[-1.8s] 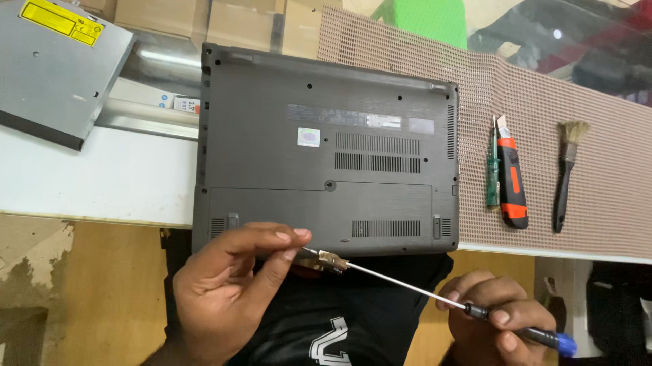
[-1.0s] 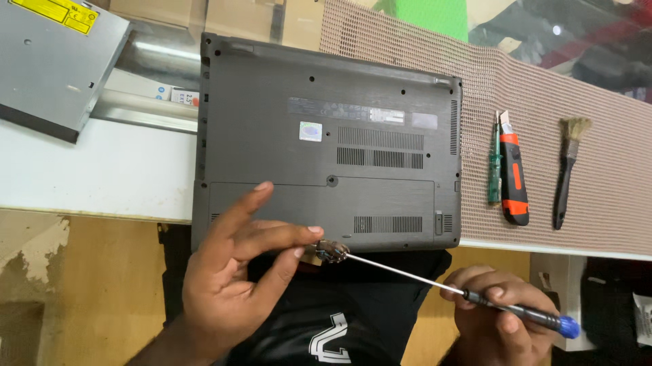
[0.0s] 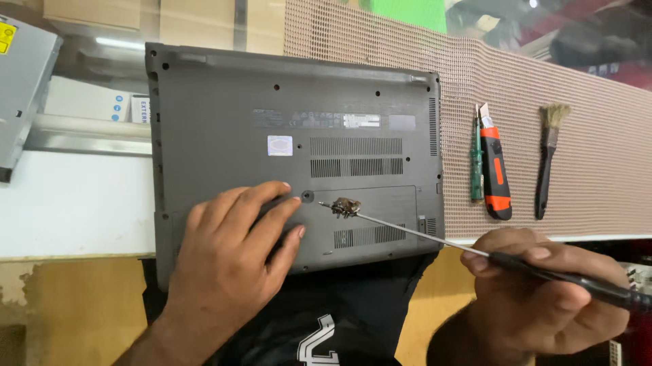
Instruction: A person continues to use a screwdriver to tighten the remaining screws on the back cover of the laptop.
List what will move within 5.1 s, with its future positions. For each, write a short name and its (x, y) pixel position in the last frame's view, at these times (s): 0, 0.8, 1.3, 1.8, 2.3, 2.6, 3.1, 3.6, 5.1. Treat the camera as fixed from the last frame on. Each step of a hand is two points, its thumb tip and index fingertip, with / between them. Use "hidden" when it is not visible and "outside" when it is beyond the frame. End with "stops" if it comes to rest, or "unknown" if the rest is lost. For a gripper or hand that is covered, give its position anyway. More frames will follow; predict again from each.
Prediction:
black screwdriver with blue cap: (491, 257) (436, 227) (377, 213) (367, 198) (375, 210) (363, 206) (371, 199) (390, 185) (361, 200)
small dark screw: (321, 203) (302, 192) hidden hidden hidden hidden hidden hidden hidden
left hand: (297, 228)/(295, 206) (299, 229)/(294, 205) (351, 236)/(346, 192) (346, 199)/(359, 191) (348, 205)/(356, 201) (344, 212)/(341, 204) (337, 210)/(344, 199) (348, 223)/(337, 200) (326, 206)/(354, 186)
right hand: (574, 296)/(543, 261) (491, 244)/(482, 227) (355, 232)/(429, 222) (465, 213)/(473, 159) (480, 252)/(468, 138) (427, 265)/(388, 200) (442, 296)/(376, 245) (329, 209)/(395, 182) (396, 247)/(474, 132)

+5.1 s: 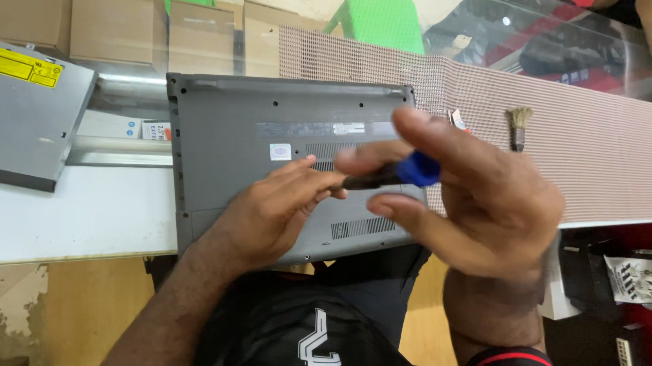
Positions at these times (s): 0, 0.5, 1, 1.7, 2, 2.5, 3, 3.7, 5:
black screwdriver with blue cap: (346, 183) (354, 177) (423, 155) (492, 154) (489, 160) (462, 153) (486, 173) (496, 212) (515, 230)
left hand: (320, 197)/(343, 178) (313, 191)/(337, 181) (286, 160)/(303, 142) (316, 191)/(318, 188) (305, 190)/(302, 191) (145, 193)/(143, 182) (172, 202)/(172, 185) (332, 244)/(333, 243) (317, 247)/(312, 239)
right hand: (373, 209)/(411, 114) (373, 178)/(370, 112) (475, 120)/(482, 110) (589, 127)/(581, 116) (581, 135)/(576, 128) (539, 126)/(535, 119) (584, 155)/(582, 143) (594, 201)/(585, 195) (623, 231)/(616, 218)

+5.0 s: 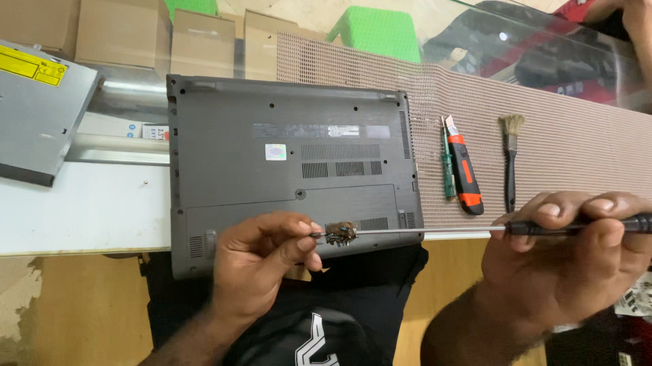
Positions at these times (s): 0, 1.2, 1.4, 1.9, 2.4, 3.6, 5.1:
black screwdriver with blue cap: (505, 229) (396, 178) (388, 175) (357, 173) (347, 174) (341, 178) (432, 270)
left hand: (310, 244)/(305, 235) (282, 200)/(290, 191) (281, 198)/(288, 191) (346, 211)/(336, 173) (337, 200)/(340, 151) (324, 193)/(332, 183) (322, 251)/(327, 238)
right hand: (609, 227)/(602, 215) (444, 156)/(444, 158) (428, 156)/(437, 155) (332, 178)/(388, 157) (375, 170)/(426, 122) (394, 137)/(403, 168) (441, 275)/(433, 270)

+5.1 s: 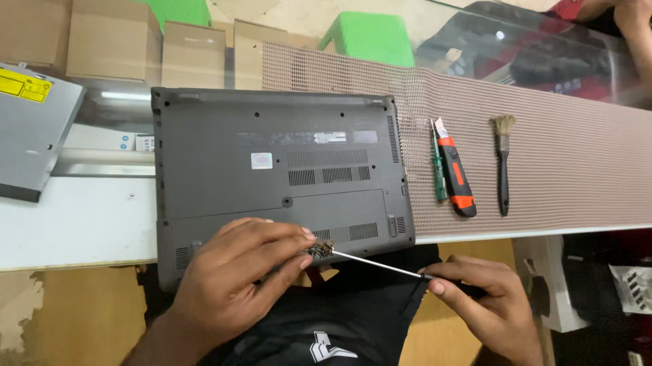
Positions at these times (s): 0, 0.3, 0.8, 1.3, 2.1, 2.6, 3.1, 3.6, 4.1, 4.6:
black screwdriver with blue cap: (422, 277) (419, 275) (406, 274) (401, 270) (400, 280) (397, 280) (396, 282) (388, 284) (388, 283) (387, 277)
small dark screw: hidden hidden hidden hidden (251, 215) (266, 225) (263, 229) (261, 233) hidden hidden
left hand: (305, 261)/(310, 248) (313, 255)/(313, 245) (304, 237)/(299, 236) (297, 233)/(290, 239) (250, 224)/(247, 216) (260, 225)/(273, 224) (261, 234)/(272, 227) (256, 241)/(260, 229) (273, 237)/(261, 227) (261, 221)/(276, 209)
right hand: (431, 281)/(423, 276) (426, 284)/(421, 271) (411, 287)/(415, 270) (405, 283)/(409, 265) (404, 288)/(403, 274) (401, 289)/(399, 275) (400, 291)/(398, 277) (392, 293)/(390, 278) (392, 293)/(391, 276) (391, 287)/(390, 272)

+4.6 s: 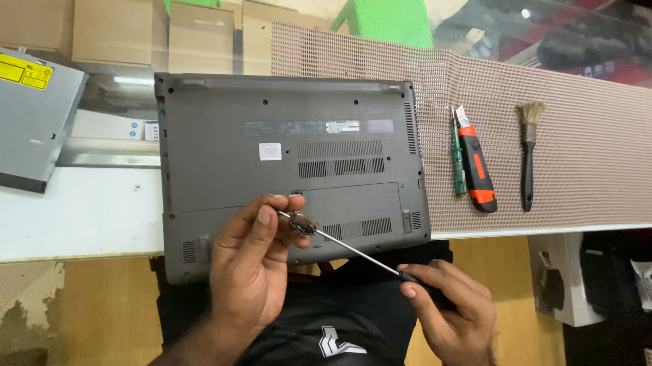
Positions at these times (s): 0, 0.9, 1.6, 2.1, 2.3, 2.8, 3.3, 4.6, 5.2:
black screwdriver with blue cap: (399, 274) (450, 209) (396, 151) (371, 146) (341, 137) (306, 115) (312, 118) (310, 129) (335, 131)
small dark screw: hidden (303, 182) (276, 149) (266, 150) hidden hidden hidden hidden hidden
left hand: (267, 215)/(284, 202) (253, 160)/(258, 136) (273, 173)/(276, 151) (272, 173)/(277, 152) (275, 173)/(274, 144) (309, 142)/(320, 125) (311, 147)/(320, 126) (311, 150)/(319, 139) (309, 148)/(321, 139)
right hand: (403, 285)/(403, 269) (506, 217)/(497, 202) (451, 137)/(440, 130) (411, 132)/(409, 133) (360, 126)/(368, 120) (357, 72)/outside (307, 104)/outside (371, 129)/(318, 117) (330, 116)/(392, 130)

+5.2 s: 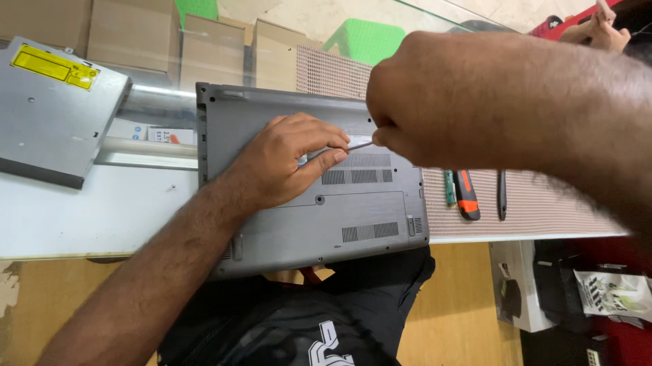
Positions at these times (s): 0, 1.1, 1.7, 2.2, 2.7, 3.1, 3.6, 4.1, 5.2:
black screwdriver with blue cap: (371, 143) (401, 66) (390, 75) (390, 74) (375, 79) (365, 80) (316, 100) (333, 69) (328, 61)
left hand: (341, 157)/(349, 150) (308, 115)/(301, 94) (297, 111)/(301, 101) (254, 112)/(279, 77) (273, 109)/(289, 100) (274, 109)/(290, 102) (334, 115)/(327, 92) (326, 102)/(335, 80) (318, 96)/(323, 91)
right hand: (379, 130)/(427, 144) (407, 67)/(417, 63) (397, 76)/(411, 75) (400, 76)/(412, 78) (387, 76)/(402, 81) (378, 79)/(392, 83) (376, 74)/(350, 67) (404, 40)/(397, 12) (363, 47)/outside

